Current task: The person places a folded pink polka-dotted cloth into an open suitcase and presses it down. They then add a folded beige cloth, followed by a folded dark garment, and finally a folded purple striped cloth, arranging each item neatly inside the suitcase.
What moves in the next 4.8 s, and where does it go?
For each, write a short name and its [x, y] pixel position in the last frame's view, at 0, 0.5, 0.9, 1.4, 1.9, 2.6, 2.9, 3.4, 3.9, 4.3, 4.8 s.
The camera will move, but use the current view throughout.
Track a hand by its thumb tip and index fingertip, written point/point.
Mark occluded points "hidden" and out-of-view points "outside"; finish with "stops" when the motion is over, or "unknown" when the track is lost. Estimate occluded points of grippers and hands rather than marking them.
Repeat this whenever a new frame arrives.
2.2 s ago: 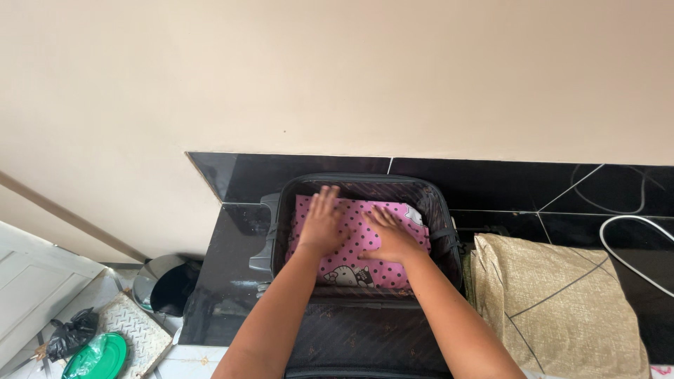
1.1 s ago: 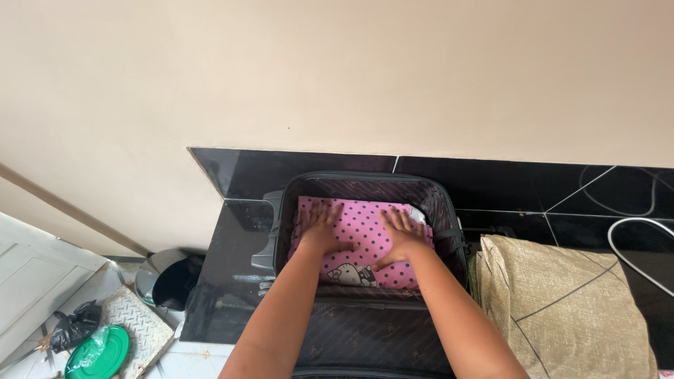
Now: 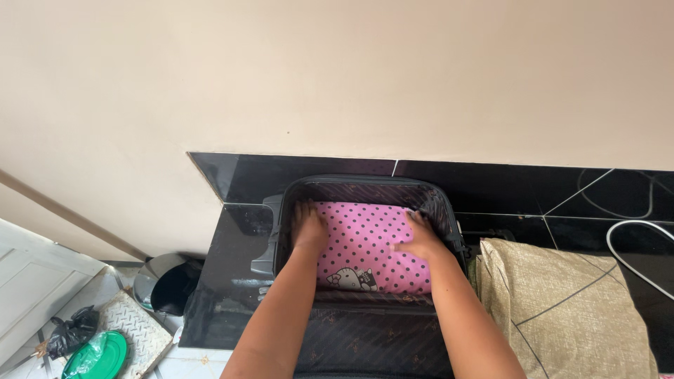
folded beige cloth: [566, 313] [566, 313] [566, 313] [566, 313] [566, 313] [566, 313] [566, 313] [566, 313] [566, 313] [540, 308] [544, 306]
left hand: [326, 217]/[312, 197] [348, 248]/[332, 258] [336, 214]/[331, 208] [324, 216]/[313, 198] [357, 263]/[349, 208] [328, 277]/[340, 225] [325, 259]/[315, 227] [341, 262]/[308, 231] [457, 292]/[457, 280] [510, 304]/[459, 279] [502, 290]/[466, 288]
right hand: [392, 248]/[407, 210] [392, 217]/[389, 265] [395, 220]/[406, 214] [399, 219]/[417, 201] [382, 234]/[388, 210] [392, 289]/[385, 223] [408, 270]/[408, 225] [407, 281]/[405, 227] [523, 291]/[532, 275] [591, 313]/[646, 322] [601, 317]/[601, 332]

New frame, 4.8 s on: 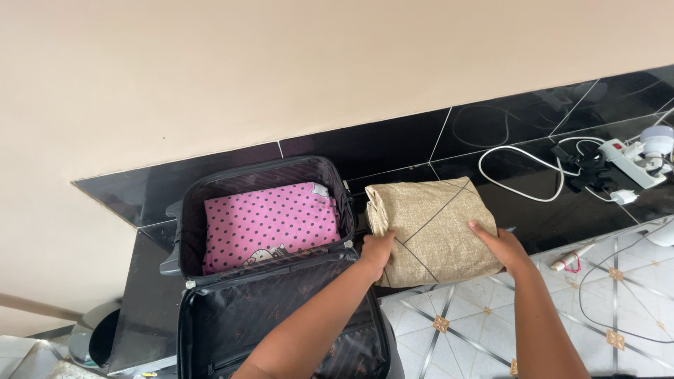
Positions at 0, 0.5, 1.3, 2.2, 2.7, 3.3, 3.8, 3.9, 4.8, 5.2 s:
folded beige cloth: [433, 232] [432, 217] [283, 266] [269, 277] [258, 278] [268, 279] [280, 277] [280, 276] [275, 280] [270, 281]
left hand: [395, 229]/[374, 239] [386, 212]/[380, 217] [212, 271]/[231, 270] [242, 275]/[223, 247] [253, 279]/[236, 248] [220, 263]/[206, 237] [219, 222]/[227, 239] [218, 223]/[226, 240] [209, 228]/[220, 246] [204, 230]/[215, 250]
right hand: [471, 224]/[482, 238] [477, 212]/[485, 217] [332, 267]/[338, 259] [281, 271]/[289, 237] [270, 269]/[271, 236] [321, 253]/[337, 226] [226, 284]/[234, 251] [244, 287]/[252, 253] [243, 307]/[237, 271] [296, 245]/[302, 220]

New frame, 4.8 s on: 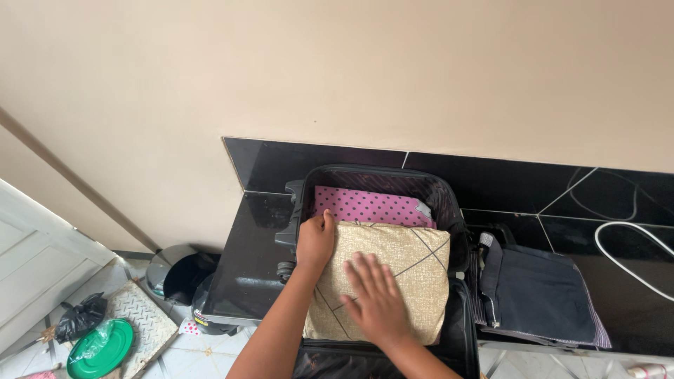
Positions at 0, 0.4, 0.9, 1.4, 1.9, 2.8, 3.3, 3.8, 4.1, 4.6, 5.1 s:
left hand: [329, 210]/[329, 229] [327, 211]/[326, 231] [395, 304]/[399, 272] [325, 250]/[312, 220] [400, 290]/[403, 257] [337, 216]/[333, 228] [336, 218]/[330, 234] [336, 220]/[332, 231] [333, 218]/[328, 232] [332, 219]/[329, 233] [364, 250]/[355, 228]
right hand: [343, 295]/[348, 259] [407, 255]/[417, 233] [411, 259]/[424, 235] [410, 259]/[424, 237] [411, 261]/[424, 236] [343, 272]/[356, 241] [376, 304]/[411, 277] [361, 280]/[384, 250] [396, 310]/[438, 287] [350, 287]/[356, 250] [403, 249]/[415, 228]

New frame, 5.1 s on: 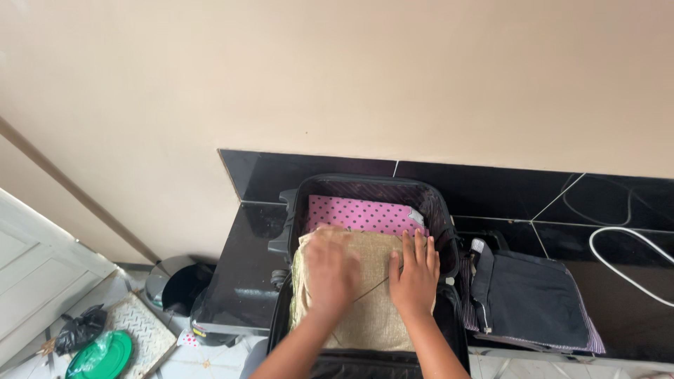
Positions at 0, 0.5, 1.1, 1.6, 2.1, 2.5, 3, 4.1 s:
left hand: [355, 256]/[346, 235] [344, 269]/[340, 238] [331, 224]/[328, 230] [328, 225]/[323, 239] stops
right hand: [394, 254]/[406, 234] [401, 255]/[408, 235] [354, 258]/[369, 230] [362, 296]/[387, 265] [341, 306]/[372, 272] [287, 375]/[288, 329] [349, 281]/[361, 250] [384, 313]/[417, 287]

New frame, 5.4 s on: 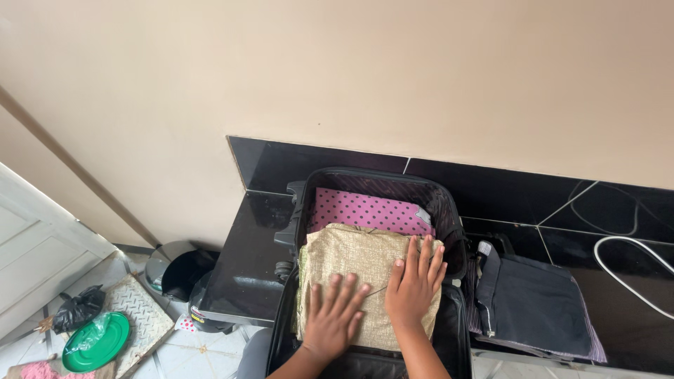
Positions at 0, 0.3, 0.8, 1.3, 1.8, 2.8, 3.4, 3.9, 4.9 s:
folded beige cloth: [369, 287] [369, 290] [370, 287] [370, 290] [373, 290] [375, 302] [379, 313] [379, 311] [365, 225]
left hand: [360, 314]/[365, 284] [337, 297]/[324, 268] [373, 265]/[370, 230] [308, 232]/[310, 233] [320, 287]/[301, 278] [344, 299]/[330, 288] [342, 303]/[327, 283] [336, 287]/[336, 274] [335, 215]/[303, 193]
right hand: [401, 262]/[415, 238] [400, 262]/[414, 239] [401, 260]/[413, 238] [400, 266]/[417, 243] [410, 299]/[442, 296] [419, 296]/[420, 295] [425, 313]/[436, 301] [425, 310]/[433, 298] [394, 219]/[410, 217]

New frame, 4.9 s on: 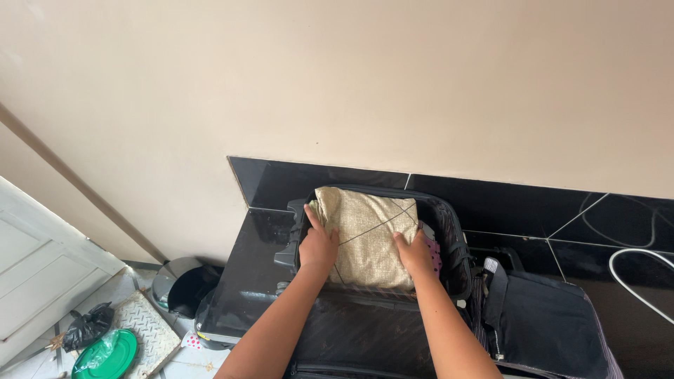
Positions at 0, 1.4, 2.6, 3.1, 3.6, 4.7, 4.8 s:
left hand: [336, 230]/[304, 208] [359, 218]/[340, 199] [339, 287]/[352, 218] [322, 278]/[350, 216] [333, 256]/[343, 213] [338, 251]/[321, 229] [350, 255]/[335, 231]
right hand: [395, 233]/[412, 230] [367, 232]/[385, 210] [370, 294]/[385, 227] [381, 297]/[386, 227] [381, 289]/[390, 232] [399, 253]/[402, 267] [397, 252]/[401, 267]

